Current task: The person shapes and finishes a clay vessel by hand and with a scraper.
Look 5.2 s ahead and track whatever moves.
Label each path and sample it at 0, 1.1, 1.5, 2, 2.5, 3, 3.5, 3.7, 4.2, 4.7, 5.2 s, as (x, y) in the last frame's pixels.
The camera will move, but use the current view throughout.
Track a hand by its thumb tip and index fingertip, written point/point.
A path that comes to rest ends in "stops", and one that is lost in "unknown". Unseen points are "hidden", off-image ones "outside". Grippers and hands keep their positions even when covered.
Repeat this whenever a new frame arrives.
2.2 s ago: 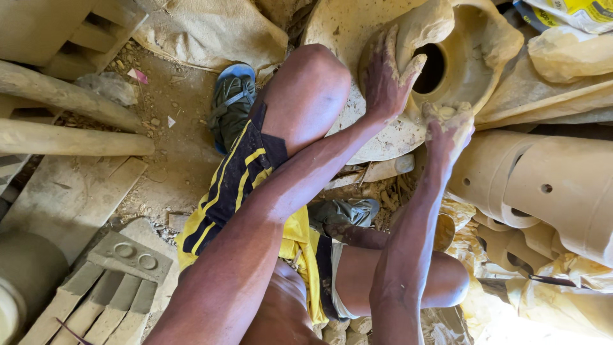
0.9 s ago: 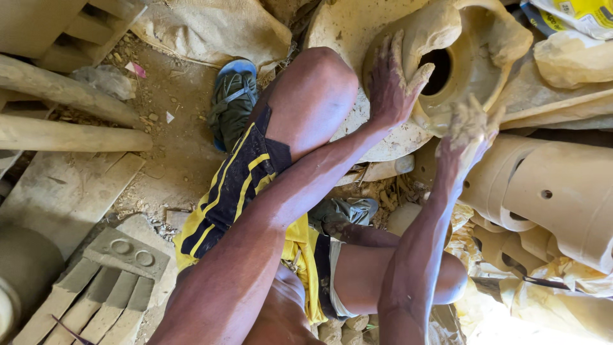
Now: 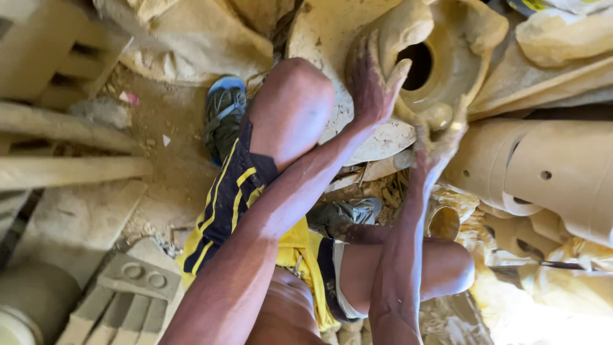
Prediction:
clay vessel with three knobs: (426, 59) (437, 52) (447, 61) (447, 58) (440, 44) (441, 39) (443, 37) (445, 42) (445, 51) (433, 60) (435, 58)
round potter's wheel: (375, 69) (390, 65) (404, 80) (407, 87) (403, 82) (405, 77) (405, 74) (407, 74) (402, 75) (388, 77) (385, 72)
left hand: (409, 65)/(372, 33) (391, 59)/(361, 32) (392, 62)/(369, 34) (377, 60)/(358, 35) (362, 50)/(336, 26) (359, 53)/(348, 29) (381, 65)/(366, 44) (384, 68)/(348, 45) (385, 63)/(361, 31) (386, 60)/(353, 34) (392, 66)/(368, 32)
right hand: (411, 118)/(458, 109) (465, 99)/(453, 92) (462, 118)/(483, 116) (451, 116)/(474, 127) (487, 107)/(485, 107) (486, 104)/(479, 111) (430, 107)/(450, 113) (445, 110)/(475, 107) (446, 115)/(477, 104) (427, 108)/(456, 97) (422, 102)/(426, 99)

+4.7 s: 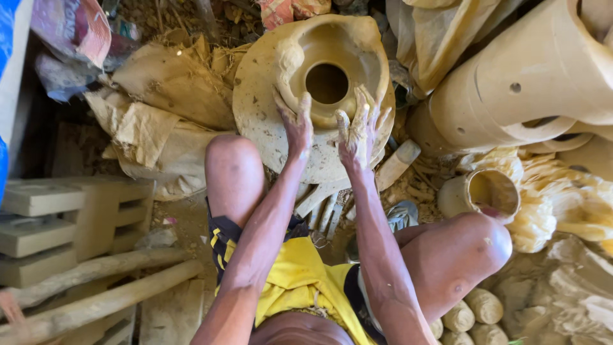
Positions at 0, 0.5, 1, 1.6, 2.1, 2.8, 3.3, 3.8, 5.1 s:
clay vessel with three knobs: (331, 71) (329, 70) (332, 74) (336, 74) (340, 71) (330, 82) (322, 76) (323, 80) (309, 79)
left hand: (302, 92)/(274, 88) (308, 93)/(278, 82) (305, 88)/(280, 80) (299, 87)/(277, 79) (299, 85)/(287, 81) (285, 99)/(290, 92) (263, 93)/(263, 86) (285, 96)/(267, 92) (290, 95)/(273, 92)
right hand: (340, 109)/(362, 87) (334, 107)/(342, 101) (323, 118)/(332, 108) (326, 139)/(342, 112) (348, 140)/(365, 112) (337, 151)/(345, 120) (342, 108)/(348, 111) (327, 145)/(322, 123) (325, 123)/(321, 116)

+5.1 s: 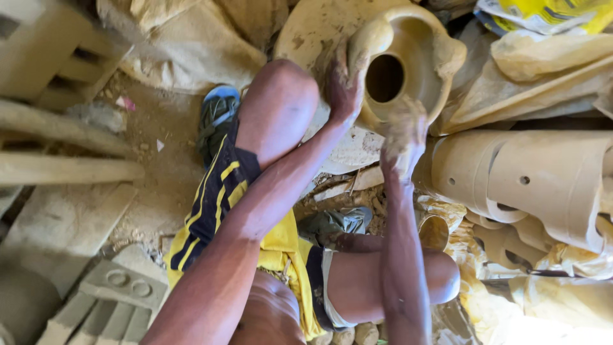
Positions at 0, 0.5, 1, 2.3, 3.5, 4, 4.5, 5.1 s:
clay vessel with three knobs: (402, 67) (404, 75) (407, 75) (406, 76) (414, 81) (410, 81) (409, 81) (406, 75)
left hand: (364, 66)/(344, 48) (366, 65)/(348, 48) (365, 67)/(341, 51) (369, 60)/(347, 40) (382, 61)/(355, 34) (377, 57)/(355, 32) (377, 57)/(356, 31) (372, 59)/(354, 34)
right hand: (397, 121)/(398, 112) (393, 125)/(394, 121) (389, 126)/(390, 122) (401, 117)/(409, 115) (396, 129)/(400, 120) (380, 152)/(401, 130) (378, 127)/(386, 118) (381, 124)/(387, 115)

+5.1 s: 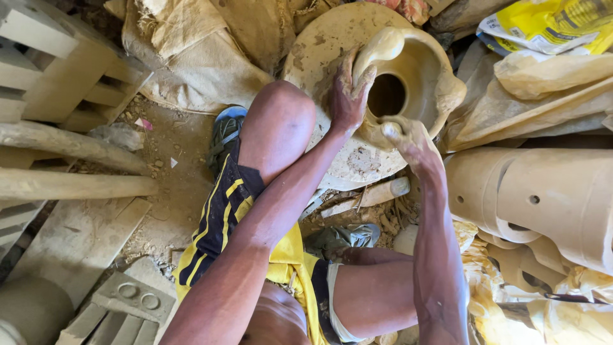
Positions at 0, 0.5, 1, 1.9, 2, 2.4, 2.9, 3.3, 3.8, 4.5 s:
left hand: (372, 73)/(353, 51) (373, 76)/(353, 54) (375, 72)/(355, 53) (360, 75)/(339, 54) (366, 80)/(343, 59) (382, 92)/(358, 68) (369, 79)/(346, 64) (375, 83)/(350, 63) (373, 87)/(349, 67) (368, 89)/(348, 69)
right hand: (382, 133)/(389, 125) (397, 119)/(409, 123) (416, 131)/(405, 134) (379, 163)/(420, 128) (378, 157)/(417, 128) (388, 138)/(419, 124) (423, 131)/(424, 125) (408, 125)/(421, 120) (402, 128)/(419, 117) (389, 142)/(394, 126)

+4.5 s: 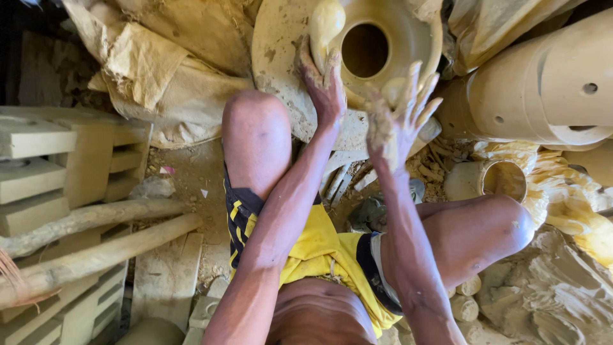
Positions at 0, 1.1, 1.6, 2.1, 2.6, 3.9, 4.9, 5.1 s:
clay vessel with three knobs: (375, 42) (382, 41) (383, 37) (380, 40) (387, 32) (388, 27) (387, 34) (384, 31)
round potter's wheel: (343, 59) (360, 61) (362, 58) (358, 60) (372, 59) (391, 58) (380, 61) (374, 56)
left hand: (335, 53)/(308, 40) (346, 65)/(303, 54) (355, 67)/(309, 49) (352, 65)/(306, 50) (356, 69)/(314, 48) (342, 65)/(321, 50) (341, 67)/(317, 45) (334, 63)/(310, 44)
right hand: (373, 103)/(371, 84) (384, 98)/(445, 73) (422, 75)/(442, 57) (400, 64)/(425, 61) (406, 94)/(422, 93) (375, 100)/(414, 98) (398, 102)/(443, 82) (394, 102)/(439, 85)

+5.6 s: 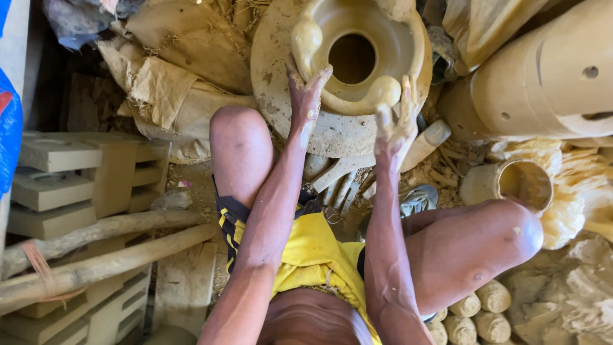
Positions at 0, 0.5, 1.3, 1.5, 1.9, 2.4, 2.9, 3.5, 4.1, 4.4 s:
round potter's wheel: (340, 71) (328, 73) (335, 73) (343, 71) (360, 71) (362, 69) (336, 75) (323, 76) stops
left hand: (329, 68)/(306, 49) (327, 72)/(285, 61) (310, 69)/(277, 61) (311, 65)/(281, 54) (313, 62)/(299, 48) (313, 64)/(305, 50) (314, 62)/(292, 45) (314, 68)/(301, 54) (317, 64)/(305, 52) (315, 68)/(303, 56)
right hand: (375, 106)/(407, 82) (375, 106)/(411, 86) (382, 103)/(397, 89) (360, 110)/(395, 93) (372, 112)/(398, 100) (371, 104)/(407, 91) (341, 114)/(378, 90) (333, 105)/(338, 82) (347, 115)/(377, 81) (331, 101)/(346, 76)

